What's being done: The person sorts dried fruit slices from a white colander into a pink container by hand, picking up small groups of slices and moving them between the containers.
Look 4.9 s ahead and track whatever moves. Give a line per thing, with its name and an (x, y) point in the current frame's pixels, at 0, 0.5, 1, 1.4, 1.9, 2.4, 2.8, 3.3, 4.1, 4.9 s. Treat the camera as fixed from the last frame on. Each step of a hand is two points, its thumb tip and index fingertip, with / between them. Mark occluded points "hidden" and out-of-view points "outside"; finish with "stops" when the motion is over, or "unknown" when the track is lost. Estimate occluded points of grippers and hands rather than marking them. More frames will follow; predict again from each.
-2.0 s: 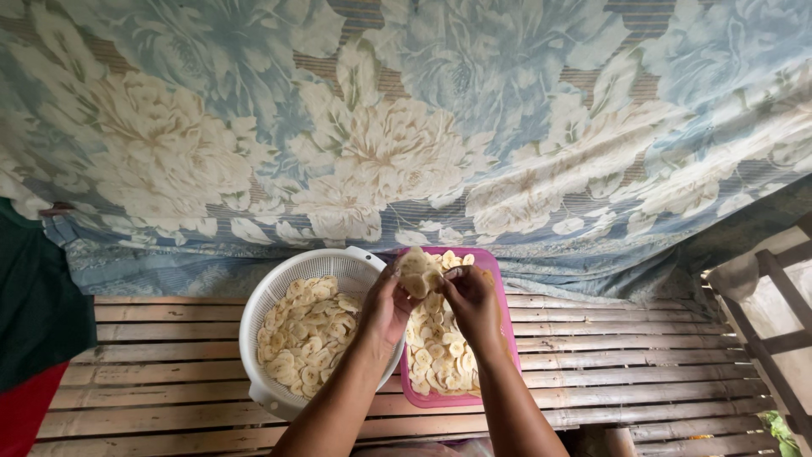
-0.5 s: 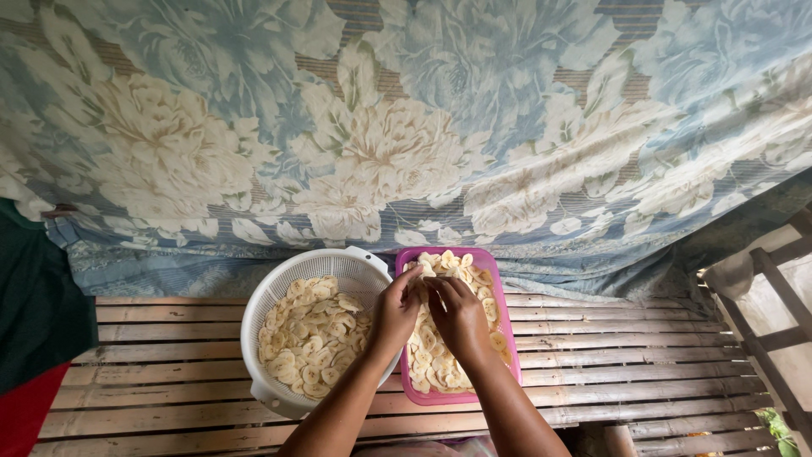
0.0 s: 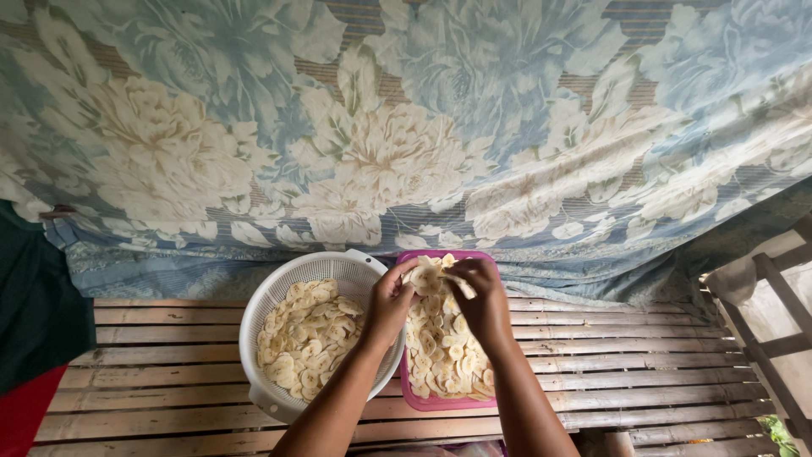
handful of pale banana slices: (425, 275) (433, 274) (428, 282) (406, 264) (432, 268) (430, 268) (421, 267) (431, 272) (423, 280) (438, 275)
left hand: (414, 285)/(419, 262) (419, 293)/(427, 269) (419, 280)/(423, 273) (413, 277)/(411, 269) (424, 282)/(424, 274) (431, 277)/(431, 274) (419, 269)/(424, 255) (425, 281)/(427, 260) (425, 281)/(429, 265) (437, 282)/(442, 277)
right hand: (448, 276)/(448, 268) (458, 272)/(454, 268) (439, 282)/(444, 280) (456, 272)/(460, 273) (452, 271)/(452, 266) (462, 262)/(463, 249) (482, 265)/(485, 255) (448, 287)/(440, 272) (479, 274)/(476, 268) (462, 274)/(459, 267)

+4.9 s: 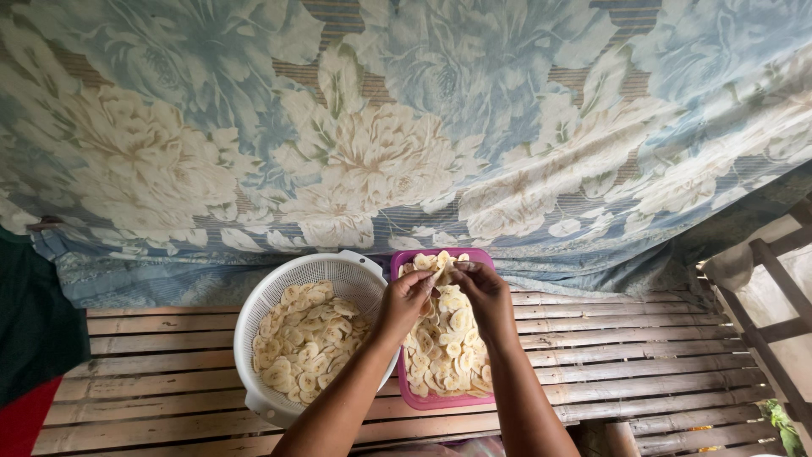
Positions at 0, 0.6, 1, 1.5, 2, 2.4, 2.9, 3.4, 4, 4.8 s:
clump of pale banana slices: hidden hidden hidden hidden hidden hidden hidden (336, 298) (349, 307) (359, 284)
left hand: (432, 283)/(438, 277) (424, 281)/(430, 270) (424, 281)/(427, 257) (430, 290)/(429, 261) (441, 279)/(445, 269) (436, 267)/(440, 258) (374, 263)/(379, 258) (343, 313)/(345, 291) (329, 288)/(348, 282) (370, 303)/(353, 277)
right hand: (457, 275)/(455, 267) (457, 287)/(456, 278) (432, 295)/(433, 275) (472, 289)/(482, 265) (460, 285)/(458, 282) (490, 274)/(489, 272) (483, 279)/(481, 275) (443, 296)/(440, 292) (367, 323)/(365, 304) (377, 309)/(387, 293)

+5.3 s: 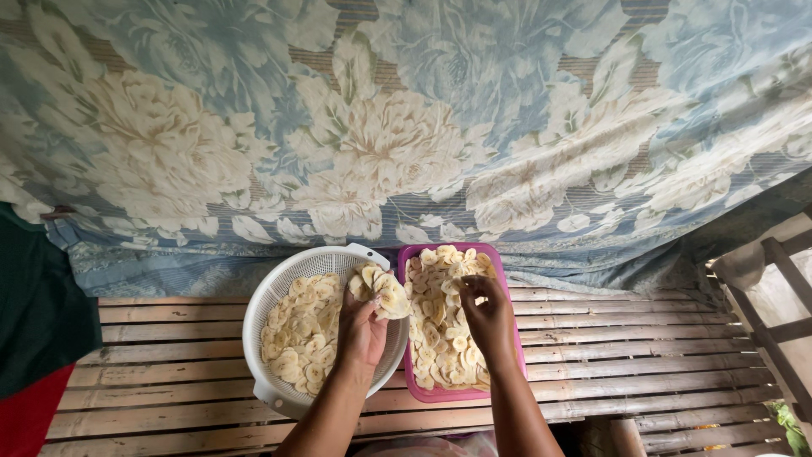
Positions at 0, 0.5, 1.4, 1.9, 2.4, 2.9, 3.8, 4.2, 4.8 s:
clump of pale banana slices: (379, 291) (387, 282) (391, 274) (404, 280) (406, 287) (406, 286) (401, 287) (407, 289) (421, 285)
left hand: (380, 297)/(367, 266) (400, 316)/(380, 268) (391, 295)/(373, 250) (399, 298)/(398, 255) (405, 304)/(403, 263) (402, 304)/(403, 266) (412, 302)/(397, 269) (416, 300)/(406, 274) (426, 295)/(419, 269)
right hand: (460, 293)/(462, 280) (405, 315)/(406, 295) (463, 288)/(463, 278) (421, 310)/(415, 287) (423, 305)/(420, 288) (462, 288)/(462, 279) (450, 302)/(450, 302) (442, 313)/(445, 307) (452, 300)/(456, 289)

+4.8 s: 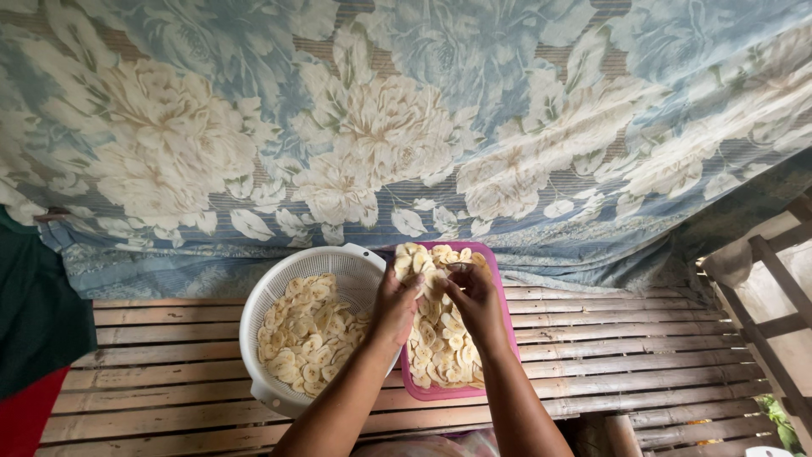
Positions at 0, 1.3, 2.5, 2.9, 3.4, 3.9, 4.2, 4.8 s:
clump of pale banana slices: (416, 269) (412, 263) (406, 260) (415, 262) (418, 250) (422, 251) (432, 254) (422, 253)
left hand: (422, 277)/(414, 254) (413, 275)/(407, 253) (402, 260)/(397, 242) (426, 270)/(414, 251) (433, 260)/(419, 238) (439, 265)/(424, 238) (431, 252)/(425, 237) (420, 254)/(418, 236)
right hand: (447, 283)/(450, 273) (436, 285)/(438, 269) (435, 287)/(439, 275) (452, 275)/(455, 267) (445, 269)/(442, 257) (470, 263)/(471, 258) (469, 263)/(472, 262) (444, 280)/(451, 270)

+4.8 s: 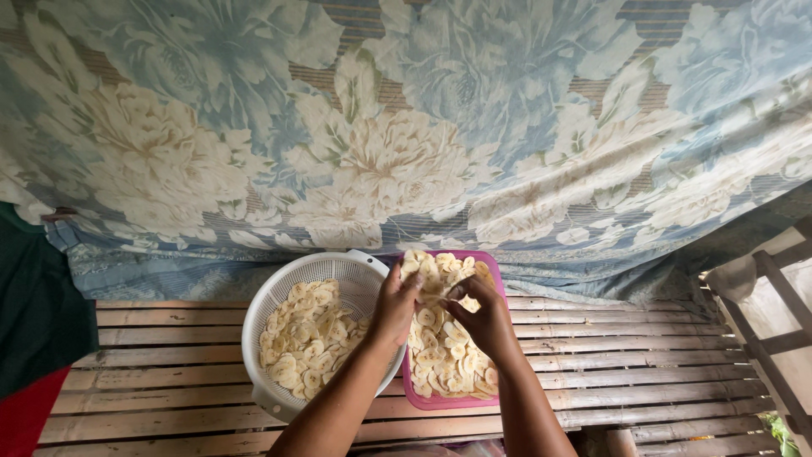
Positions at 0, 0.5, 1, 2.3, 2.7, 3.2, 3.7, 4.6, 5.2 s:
clump of pale banana slices: (424, 275) (429, 273) (416, 272) (421, 275) (403, 269) (410, 274) (407, 276) (418, 278) (420, 278)
left hand: (422, 276)/(420, 256) (431, 287)/(419, 259) (422, 287)/(416, 262) (413, 283)/(418, 263) (396, 278)/(400, 256) (405, 290)/(407, 266) (395, 289)/(402, 263) (431, 294)/(419, 262) (432, 298)/(423, 266)
right hand: (446, 305)/(453, 295) (430, 287)/(440, 273) (457, 278)/(457, 268) (436, 291)/(440, 277) (461, 304)/(462, 297) (420, 299)/(421, 282) (414, 305)/(412, 293) (457, 291)/(459, 288) (474, 281)/(479, 283)

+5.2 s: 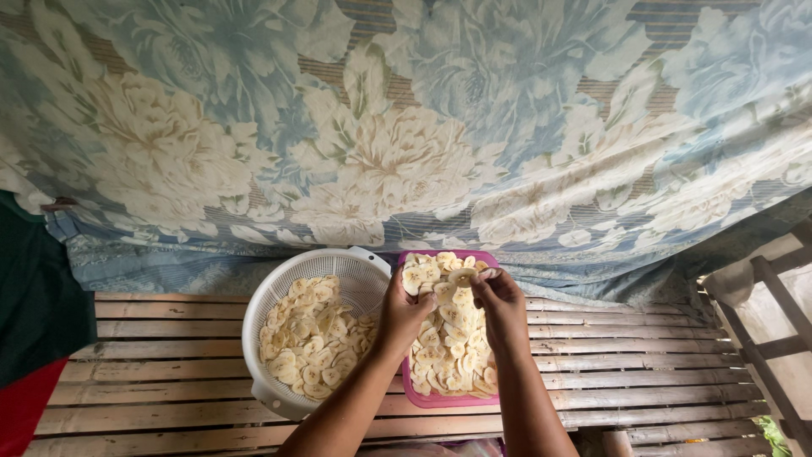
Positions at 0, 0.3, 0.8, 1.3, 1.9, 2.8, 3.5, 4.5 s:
clump of pale banana slices: (421, 275) (423, 273) (411, 276) (418, 273) (420, 282) (426, 291) (412, 293) (425, 292)
left hand: (433, 296)/(424, 263) (435, 291)/(425, 262) (414, 273)/(411, 259) (422, 282)/(419, 266) (419, 286)/(419, 266) (418, 307)/(427, 280) (399, 290)/(412, 284) (413, 296)/(426, 291)
right hand: (475, 279)/(480, 281) (475, 281)/(474, 273) (453, 291)/(454, 287) (432, 301)/(438, 292) (452, 307)/(456, 299) (431, 310)/(438, 298) (419, 334)/(423, 318) (444, 308)/(447, 300)

